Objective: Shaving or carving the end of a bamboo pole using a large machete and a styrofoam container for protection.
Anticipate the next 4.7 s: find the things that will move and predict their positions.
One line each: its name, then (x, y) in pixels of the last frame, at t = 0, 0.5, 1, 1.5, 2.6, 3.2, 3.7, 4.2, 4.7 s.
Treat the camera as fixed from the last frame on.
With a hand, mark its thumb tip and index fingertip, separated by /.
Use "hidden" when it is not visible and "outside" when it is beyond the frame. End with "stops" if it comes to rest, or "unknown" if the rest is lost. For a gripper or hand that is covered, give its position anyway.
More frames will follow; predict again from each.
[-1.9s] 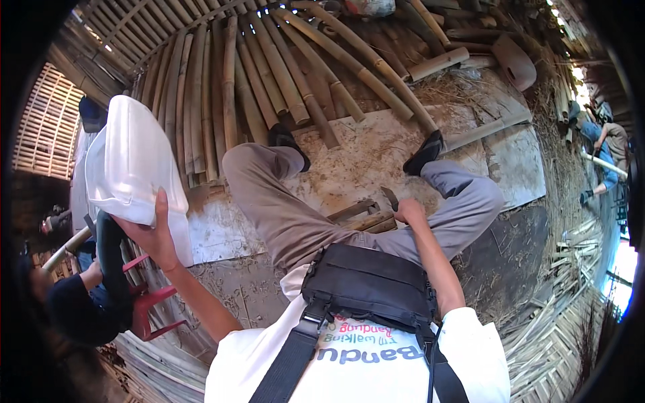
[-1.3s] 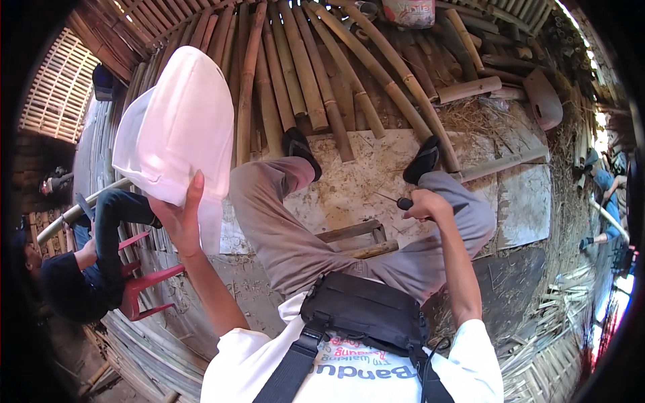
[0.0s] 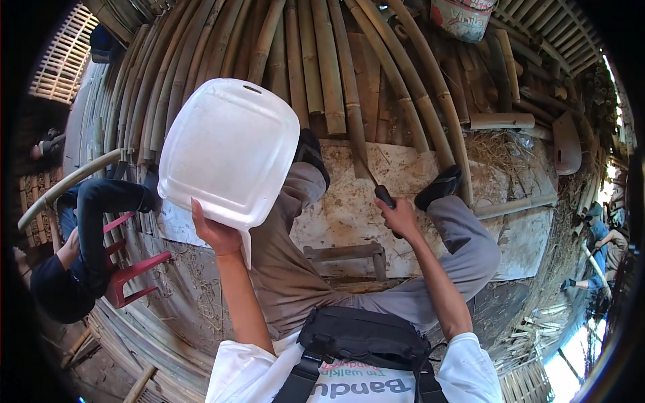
white plastic container: (230, 154) (230, 153) (222, 151) (226, 152) (361, 169) (228, 144) (282, 102) (334, 110) (326, 115)
black-handled machete: (372, 178) (392, 175) (427, 163) (413, 177) (398, 204) (390, 189) (389, 184) (387, 193) (383, 193)
slender brown bamboo pole: (351, 91) (374, 90) (384, 87) (380, 74) (364, 78) stops
left hand: (190, 201)/(199, 177) (191, 199)/(198, 178) (184, 197)/(194, 175) (191, 196)/(198, 175) (342, 182)/(328, 140) (232, 163)/(212, 137) (252, 143)/(236, 90) (348, 117)/(319, 104) (330, 121)/(304, 102)
right hand: (378, 200)/(385, 213) (390, 193)/(395, 207) (421, 184)/(420, 199) (407, 202)/(415, 210) (395, 216)/(401, 227) (391, 217)/(401, 223) (388, 211)/(397, 214) (384, 221)/(394, 230) (381, 222)/(389, 231)

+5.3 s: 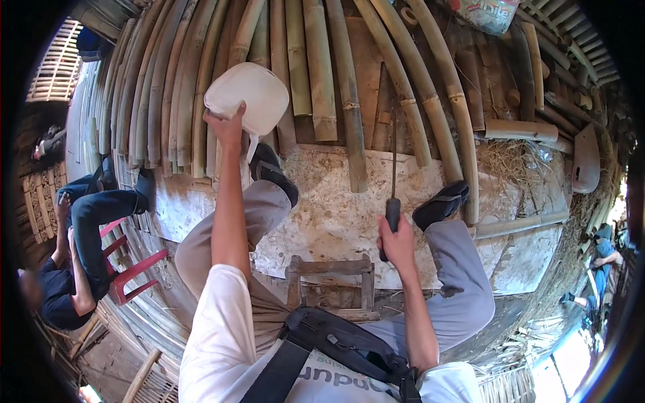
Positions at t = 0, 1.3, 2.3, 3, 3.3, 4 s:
white plastic container: (248, 98) (264, 120) (264, 120) (286, 122) (291, 156) (308, 186)
black-handled machete: (393, 166) (395, 191) (400, 206) (403, 211) stops
thick green bamboo pole: (319, 65) (318, 70) (330, 122) (334, 128) stops
left hand: (246, 105)/(216, 104) (337, 143)/(311, 139) (347, 234)/(325, 221) (257, 151)/(252, 137) (272, 192)/(265, 182) (294, 219)/(293, 211)
right hand: (380, 216)/(385, 224) (390, 234)/(391, 243) (395, 240)/(397, 249) stops

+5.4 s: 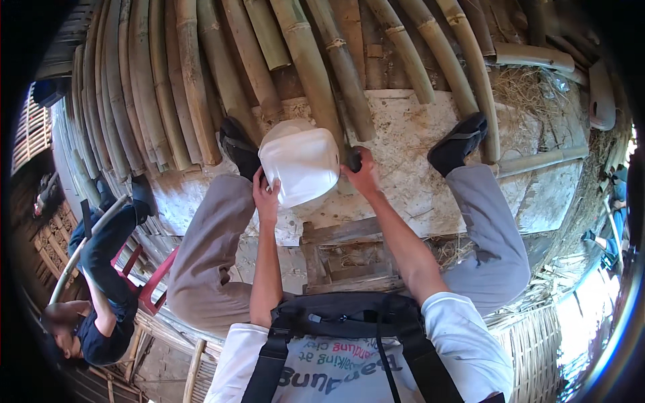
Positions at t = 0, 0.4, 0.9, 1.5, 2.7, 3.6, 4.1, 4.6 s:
white plastic container: (299, 164) (296, 163) (296, 167) (347, 178) (256, 348) (189, 400) outside hidden
black-handled machete: (349, 144) (345, 141) (356, 146) (349, 112) (416, 324) (200, 285) (219, 351) outside
thick green bamboo pole: (311, 71) (311, 81) (308, 85) (294, 96) (220, 323) (210, 348) (169, 319) (202, 381)
left hand: (279, 181)/(263, 168) (273, 178)/(261, 166) (266, 177)/(264, 168) (327, 174)/(330, 166) (241, 347)/(235, 308) (200, 388)/(172, 374) unknown
right hand: (343, 166)/(355, 150) (335, 171)/(354, 153) (342, 181)/(355, 167) (356, 197)/(362, 181) (391, 356)/(394, 347) (271, 331)/(267, 303) (255, 368)/(250, 349) outside

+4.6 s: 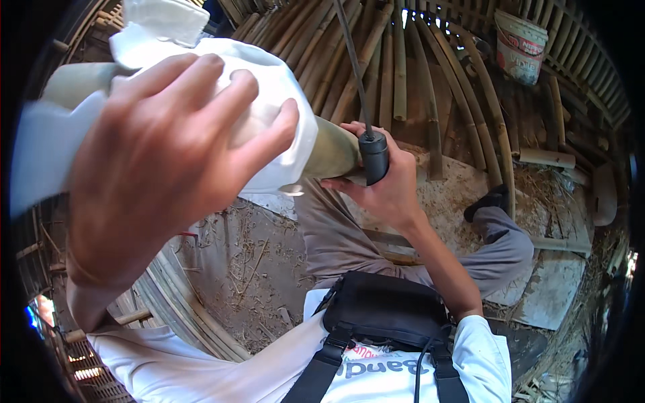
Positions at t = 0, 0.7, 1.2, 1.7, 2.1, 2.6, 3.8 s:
white plastic container: (227, 106) (153, 50) (94, 120) (251, 115) (322, 106) (341, 107) (397, 177)
black-handled machete: (361, 91) (354, 43) (388, 35) (407, 34) (525, 84) (568, 105) (607, 200)
thick green bamboo pole: (324, 149) (268, 102) (284, 84) (311, 56) (474, 82) (506, 100) (554, 173)
right hand: (330, 179)/(354, 124) (333, 155)/(355, 112) (345, 150)/(370, 109) (358, 135)/(384, 99) (463, 120)/(484, 110) (534, 105)/(548, 110) (603, 199)/(599, 189)

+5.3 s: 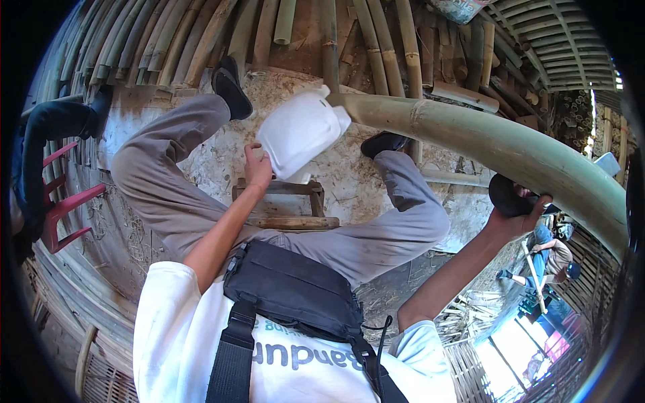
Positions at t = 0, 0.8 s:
white plastic container: (301, 134) (307, 118)
left hand: (266, 154)/(261, 145) (283, 131)/(278, 133)

